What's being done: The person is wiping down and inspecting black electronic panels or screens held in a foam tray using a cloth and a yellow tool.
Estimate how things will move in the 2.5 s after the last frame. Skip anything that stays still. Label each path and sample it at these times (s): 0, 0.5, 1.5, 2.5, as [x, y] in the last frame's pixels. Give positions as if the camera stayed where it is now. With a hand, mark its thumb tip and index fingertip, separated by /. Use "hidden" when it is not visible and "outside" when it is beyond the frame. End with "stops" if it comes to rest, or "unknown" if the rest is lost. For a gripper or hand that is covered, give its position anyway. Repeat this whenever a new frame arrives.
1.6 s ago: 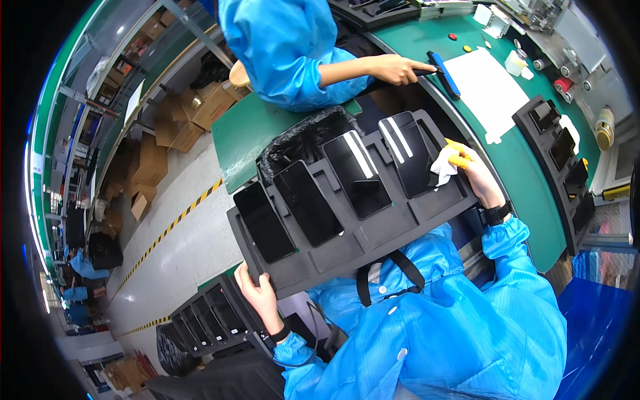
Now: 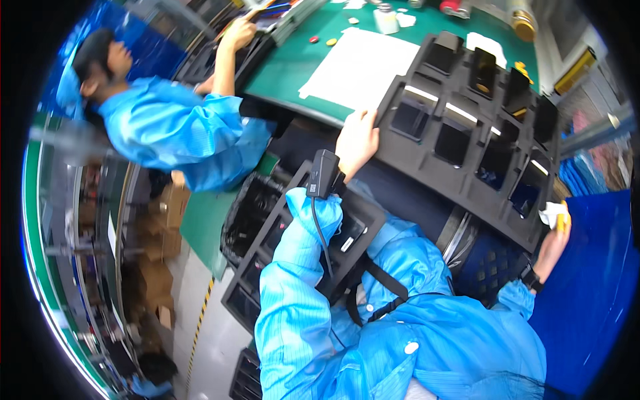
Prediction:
black foam tray with four screens: [466, 165] [448, 166] stops
white wiping cloth: [551, 213] [394, 221] hidden hidden
black screen with white label: [346, 236] [346, 236] [309, 198] [320, 195]
black screen with white label: hidden [294, 252] [289, 229] [296, 226]
black screen with white label: hidden [264, 300] [264, 300] [253, 290]
left hand: [373, 130]/[374, 112] [270, 262]/[263, 254] [292, 232]/[273, 243] [262, 293]/[234, 299]
right hand: [561, 214]/[560, 203] [393, 209]/[384, 205] [307, 208]/[320, 177] [273, 286]/[287, 266]

